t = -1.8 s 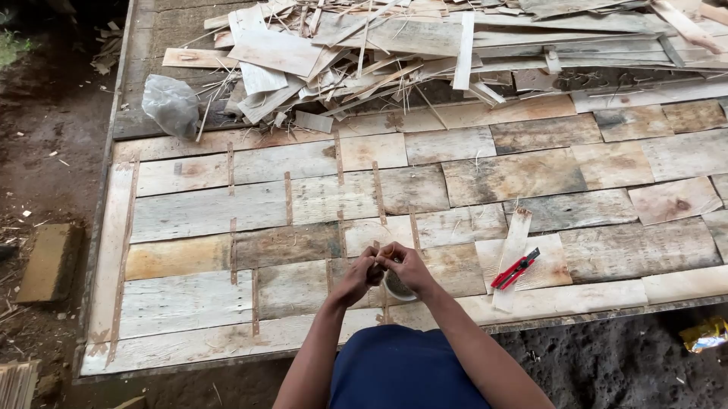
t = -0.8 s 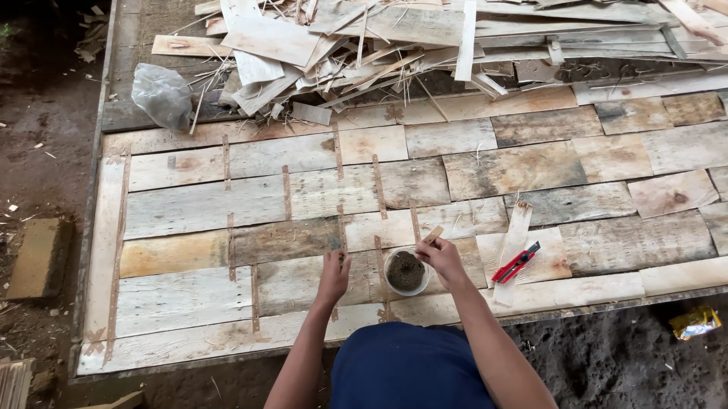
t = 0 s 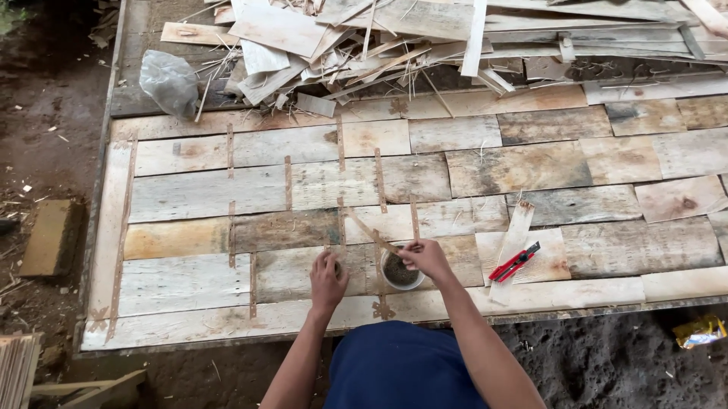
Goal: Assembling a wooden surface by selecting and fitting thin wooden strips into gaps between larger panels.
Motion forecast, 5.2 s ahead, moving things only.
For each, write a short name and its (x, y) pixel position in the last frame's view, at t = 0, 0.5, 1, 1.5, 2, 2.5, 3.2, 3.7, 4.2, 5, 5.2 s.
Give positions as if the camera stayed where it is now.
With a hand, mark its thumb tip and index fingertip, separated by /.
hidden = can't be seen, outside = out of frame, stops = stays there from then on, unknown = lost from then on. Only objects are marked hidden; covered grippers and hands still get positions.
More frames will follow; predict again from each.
perforated brown tape strip: (374, 235) (380, 251) (382, 251) (386, 249) (382, 249) (393, 259) (434, 264) (479, 233) (474, 222) (462, 184) (462, 185)
left hand: (344, 271)/(338, 257) (396, 290)/(408, 274) (403, 293)/(411, 266) (404, 292)/(409, 266) (411, 296)/(413, 261) (410, 293)/(410, 259) (410, 294)/(407, 260) (453, 229)/(458, 216) (467, 225)/(471, 223) (460, 188)/(449, 182) (458, 187)/(446, 180)
right hand: (398, 254)/(403, 251) (412, 270)/(413, 265) (415, 267)/(414, 266) (409, 273)/(411, 280) (414, 272)/(412, 278) (426, 272)/(424, 273) (464, 259)/(463, 262) (491, 234)/(491, 234) (487, 225)/(487, 224) (468, 186)/(472, 171) (466, 183)/(469, 167)

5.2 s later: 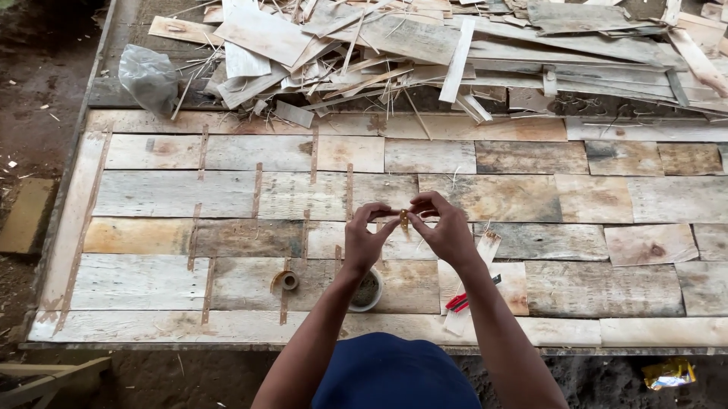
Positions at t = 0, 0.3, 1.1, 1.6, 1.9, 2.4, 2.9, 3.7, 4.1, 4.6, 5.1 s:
perforated brown tape strip: (404, 219) (401, 211) (394, 202) (399, 182) (396, 172) (387, 162) (383, 157) stops
left hand: (401, 221)/(390, 212) (386, 224)/(378, 208) (390, 225)/(384, 212) (390, 223)/(383, 212) (387, 214)/(382, 204) (381, 194)/(374, 189) (381, 181)/(374, 178) stops
right hand: (407, 217)/(413, 202) (404, 205)/(410, 190) (403, 187)/(406, 172) (410, 155)/(414, 144) (403, 138)/(406, 130) (392, 132)/(393, 127) (384, 130)/(385, 125) stops

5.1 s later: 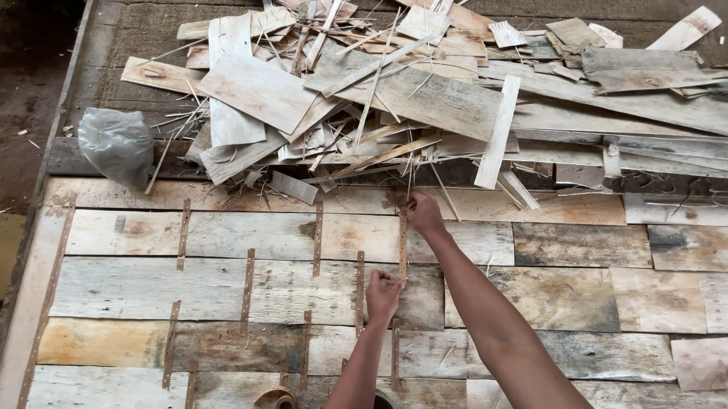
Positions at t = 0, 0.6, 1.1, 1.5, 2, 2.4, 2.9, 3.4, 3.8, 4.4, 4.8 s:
left hand: (400, 283)/(390, 277) (400, 282)/(390, 278) (399, 282)/(389, 278) (399, 282)/(389, 278) (397, 282)/(387, 276) (395, 282)/(386, 279) (390, 274)/(396, 250) stops
right hand: (403, 209)/(406, 203) (400, 207)/(408, 205) (402, 206)/(412, 214) (407, 211)/(413, 215) (407, 212)/(412, 213) (405, 209)/(413, 213) (402, 214)/(412, 215) (402, 221)/(413, 219) (404, 220)/(410, 218) (399, 241)/(400, 221) (402, 236)/(402, 217)

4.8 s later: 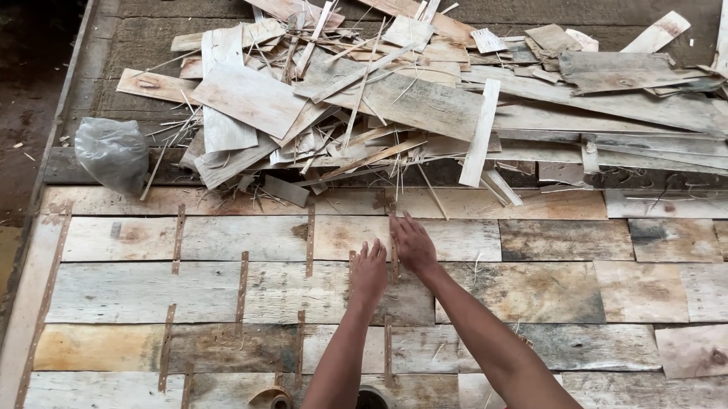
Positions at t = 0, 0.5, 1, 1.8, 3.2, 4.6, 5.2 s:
perforated brown tape strip: (395, 247) (394, 248) (392, 238) (392, 230) (392, 239) (391, 233) (391, 233)
left hand: (378, 266)/(385, 248) (378, 268)/(386, 249) (378, 267)/(385, 248) (381, 268)/(384, 251) (379, 293)/(393, 277) (384, 303)/(396, 277) (388, 305)/(396, 284)
right hand: (391, 233)/(390, 215) (392, 223)/(387, 203) (389, 242)/(387, 222) (393, 274)/(386, 251) (396, 279)/(398, 275) (412, 278)/(411, 277) (393, 284)/(390, 266)

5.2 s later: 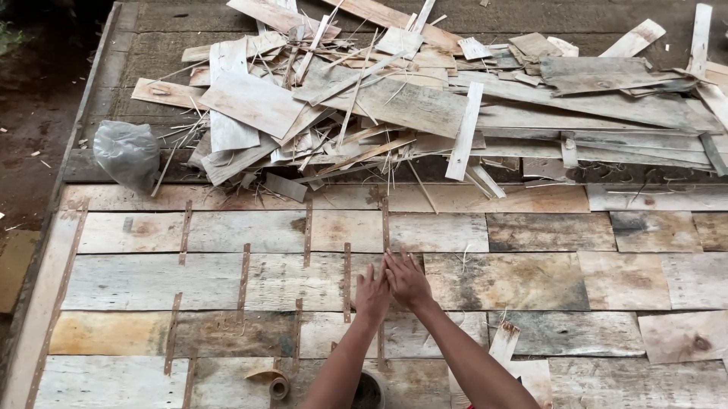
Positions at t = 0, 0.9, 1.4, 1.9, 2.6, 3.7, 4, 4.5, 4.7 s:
left hand: (382, 291)/(390, 272) (378, 284)/(393, 263) (383, 284)/(392, 262) (384, 290)/(389, 273) (368, 329)/(368, 332) outside outside (291, 398)/(269, 376) (291, 393)/(274, 370)
right hand: (387, 270)/(384, 255) (378, 236)/(381, 217) (376, 216)/(381, 197) (379, 245)/(384, 227) (391, 337)/(391, 335) (374, 378)/(391, 395) (377, 377)/(388, 387) (373, 398)/(377, 397) (373, 404)/(375, 408)

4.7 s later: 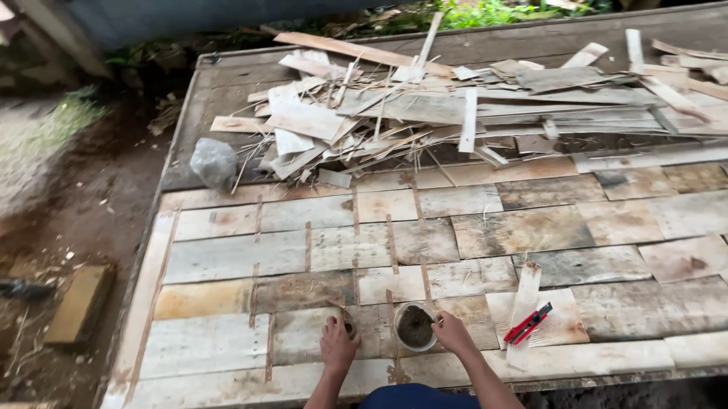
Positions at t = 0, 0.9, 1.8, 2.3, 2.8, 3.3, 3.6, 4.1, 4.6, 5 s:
brown paper tape roll: (347, 327) (357, 313) (340, 322) (348, 320) (350, 322) (359, 322) (368, 330) (395, 332) (366, 326) (364, 331)
perforated brown tape strip: hidden hidden (356, 307) (367, 310) (368, 311) (384, 308) (394, 312) (422, 308) (456, 292) (469, 286)
left hand: (358, 335)/(341, 317) (367, 318)/(370, 308) (344, 316)/(356, 313) (354, 316)/(362, 322) (354, 318)/(363, 320) (364, 320)/(368, 323) (369, 323)/(376, 321) (395, 320)/(397, 316) (361, 314)/(367, 313) (372, 325)/(367, 327)
right hand: (432, 323)/(434, 328) (411, 303)/(404, 309) (338, 316)/(341, 323) (355, 315)/(353, 310) (350, 319)/(349, 316) (358, 322)/(360, 314) (368, 325)/(370, 318) (394, 315)/(399, 309) (431, 291)/(429, 288) (449, 288)/(447, 283)

